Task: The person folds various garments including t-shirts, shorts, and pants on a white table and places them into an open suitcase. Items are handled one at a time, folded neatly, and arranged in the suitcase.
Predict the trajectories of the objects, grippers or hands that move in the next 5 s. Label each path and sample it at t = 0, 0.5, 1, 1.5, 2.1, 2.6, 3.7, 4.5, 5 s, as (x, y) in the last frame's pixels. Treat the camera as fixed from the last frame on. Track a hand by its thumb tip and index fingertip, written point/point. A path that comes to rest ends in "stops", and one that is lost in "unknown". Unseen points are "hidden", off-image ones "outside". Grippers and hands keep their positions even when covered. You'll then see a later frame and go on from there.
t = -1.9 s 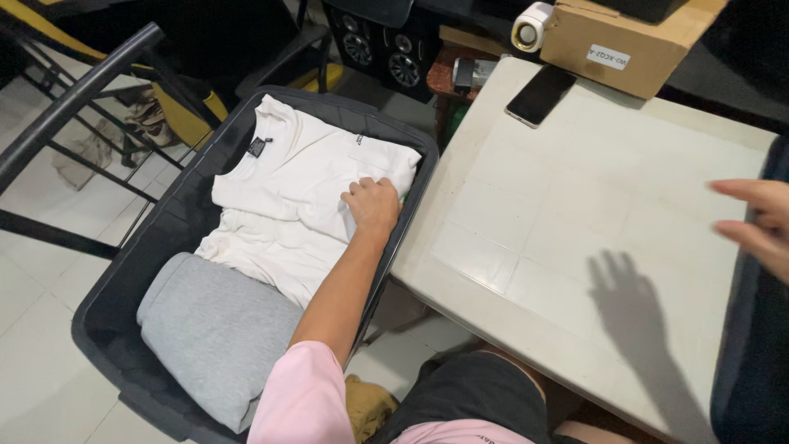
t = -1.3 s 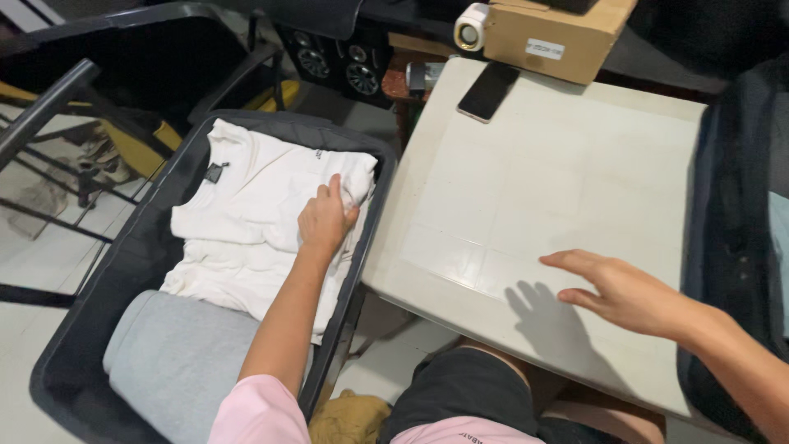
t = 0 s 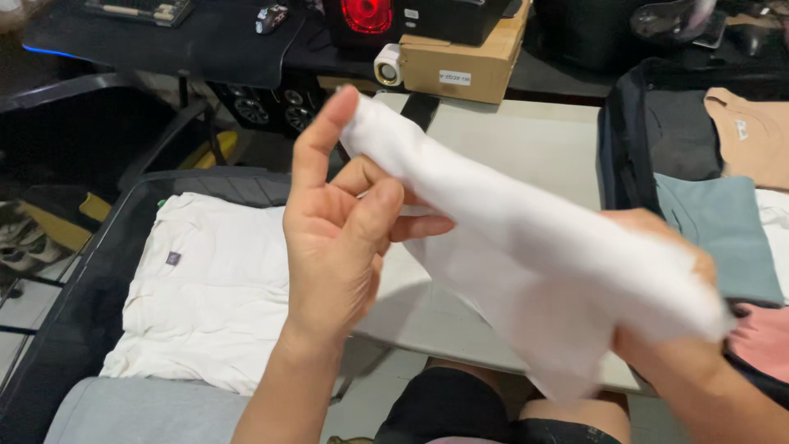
white t-shirt with black chest print: (530, 253) (593, 165) (495, 319) (487, 275) (518, 255) outside (717, 116) hidden hidden
left hand: (392, 197)/(329, 106) (499, 177)/(500, 144) (447, 375)/(466, 362) (446, 282)/(436, 264) (421, 233)/(428, 229) (692, 271)/(672, 222) (684, 263)/(671, 210) (481, 263)/(481, 235) (302, 263)/(281, 255)
right hand: (537, 258)/(551, 188) (601, 88)/(598, 56) (568, 379)/(551, 356) (527, 266)/(544, 241) (535, 264)/(530, 244) outside (640, 155)/(641, 130) (563, 234)/(554, 214) (566, 246)/(561, 227)

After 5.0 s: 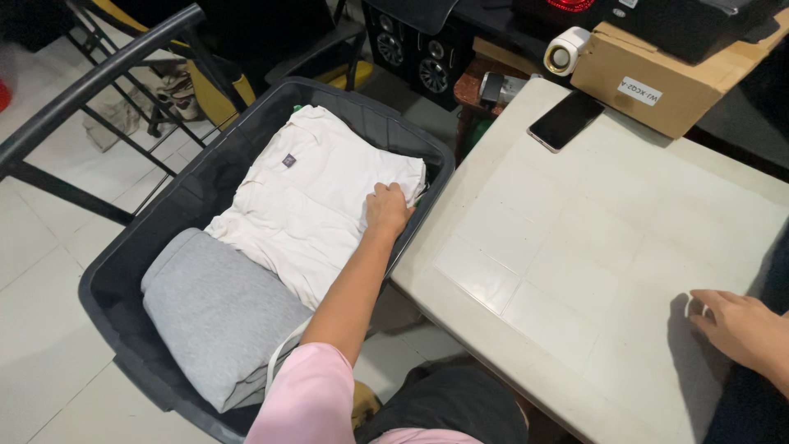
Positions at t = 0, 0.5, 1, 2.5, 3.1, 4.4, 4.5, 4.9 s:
white t-shirt with gray neck label: (335, 173) (337, 176) (704, 260) (716, 305) (623, 304) (639, 310) (658, 325) outside
left hand: (412, 207)/(396, 191) (375, 176)/(366, 167) (765, 253)/(741, 232) (630, 345)/(648, 348) (586, 291)/(578, 264) (592, 268)/(588, 259) (593, 255)/(594, 252) (748, 336)/(748, 318)
right hand: (698, 317)/(702, 294) (713, 324)/(717, 297) (696, 369)/(782, 280) (759, 403)/(731, 373) (664, 342)/(681, 300) (652, 351)/(642, 336) (702, 347)/(687, 330) outside

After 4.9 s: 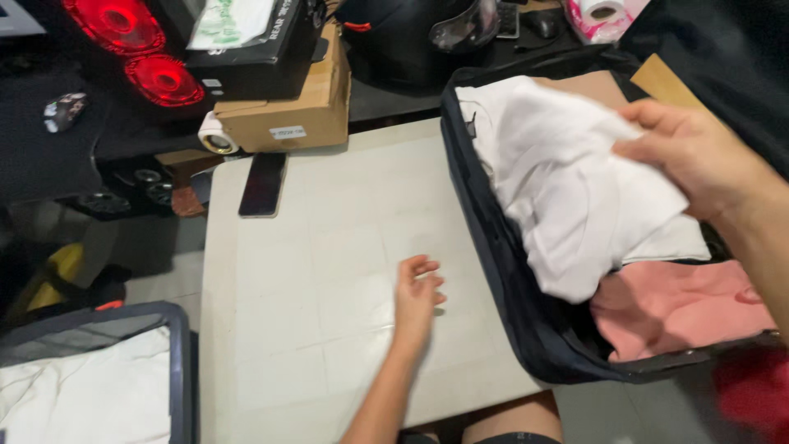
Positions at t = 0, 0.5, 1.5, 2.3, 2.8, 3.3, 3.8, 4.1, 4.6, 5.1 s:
white t-shirt with gray neck label: (579, 185) (649, 36) hidden hidden hidden hidden (549, 167) stops
gray shorts with white drawstring: outside outside outside outside outside outside (325, 357) (327, 354) (326, 371) (282, 341)
left hand: (434, 269)/(429, 255) (573, 327)/(577, 323) (392, 325)/(388, 310) outside outside outside (417, 397)/(383, 339) (366, 344)/(341, 298) (395, 363)/(347, 319) (320, 432)/(325, 384)
right hand: (617, 144)/(601, 128) (696, 47)/(695, 31) (393, 292)/(375, 271) (312, 423)/(304, 400) (312, 420)/(305, 398) (356, 290)/(313, 308) (412, 305)/(394, 305) (410, 321)/(398, 306) (385, 326)/(393, 310) (381, 253)/(365, 243)

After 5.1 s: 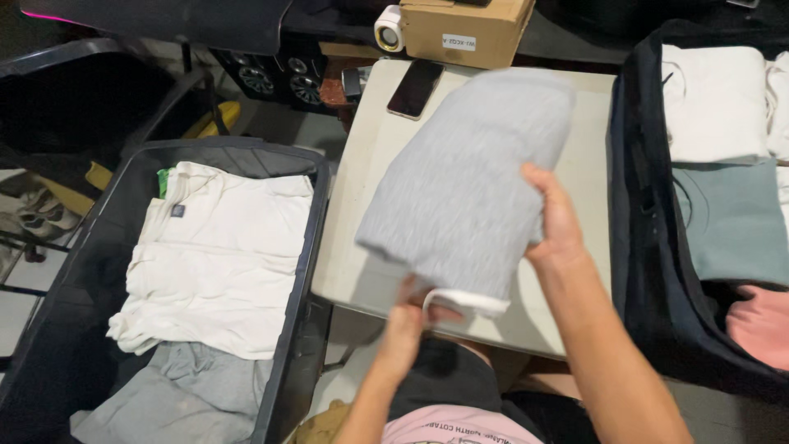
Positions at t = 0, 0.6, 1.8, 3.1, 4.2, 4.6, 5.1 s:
gray shorts with white drawstring: (475, 185) (562, 216) (555, 295) outside outside outside outside
left hand: (415, 310)/(421, 278) (395, 186)/(397, 183) (566, 230)/(589, 210) outside/(783, 209) outside outside outside
right hand: (529, 172)/(506, 163) (543, 229)/(568, 189) (526, 291)/(569, 214) outside outside outside outside

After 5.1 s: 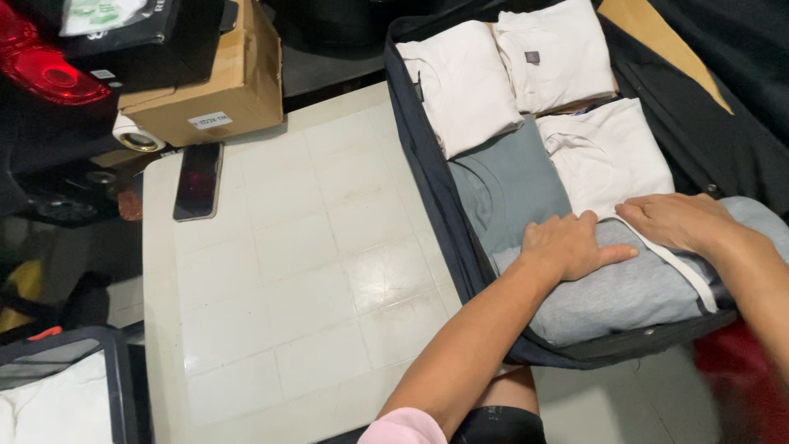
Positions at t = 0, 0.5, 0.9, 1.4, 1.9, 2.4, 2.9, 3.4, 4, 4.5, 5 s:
gray shorts with white drawstring: (629, 281) (631, 282) (522, 326) stops
white t-shirt with navy neck label: (55, 405) (55, 405) (55, 405) (55, 405) (68, 417) (79, 415) (40, 358) (319, 317) (314, 264) (276, 300) (315, 376)
left hand: (638, 257)/(590, 232) (618, 261)/(583, 229) (436, 321)/(426, 283) outside (128, 404)/(98, 400) (84, 422)/(94, 417) outside (58, 440)/outside (187, 312)/(196, 288) (51, 308)/(66, 303) outside
right hand: (623, 209)/(629, 221) (629, 201)/(634, 205) (536, 214)/(546, 190) (256, 421)/(254, 388) outside/(249, 441) outside/(271, 432) outside/(216, 392) (227, 378)/(216, 364) (275, 289)/(262, 273) (259, 246)/(247, 244) (369, 440)/(349, 443)

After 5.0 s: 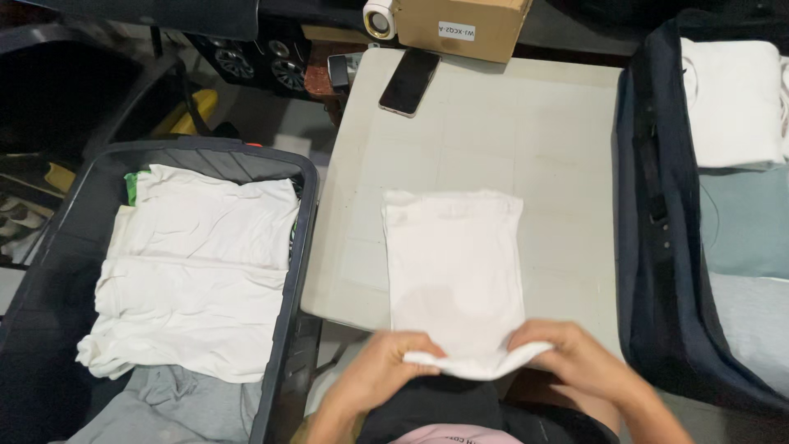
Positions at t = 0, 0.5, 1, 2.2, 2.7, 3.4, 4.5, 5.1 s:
white t-shirt with navy neck label: (454, 281) (450, 252) (546, 262) (784, 199) hidden hidden hidden hidden
plain white garment: (207, 220) (207, 220) (207, 220) (207, 220) (207, 220) (190, 232) (195, 228) (188, 178)
left hand: (440, 370)/(446, 357) (410, 210)/(386, 192) (425, 204)/(420, 193) (594, 305)/(595, 296) (445, 243)/(450, 220) (272, 230)/(265, 225) (276, 233)/(274, 226) (177, 181)/(180, 186)
right hand: (526, 348)/(505, 342) (459, 289)/(455, 237) (568, 217)/(553, 206) (676, 234)/(678, 202) unknown

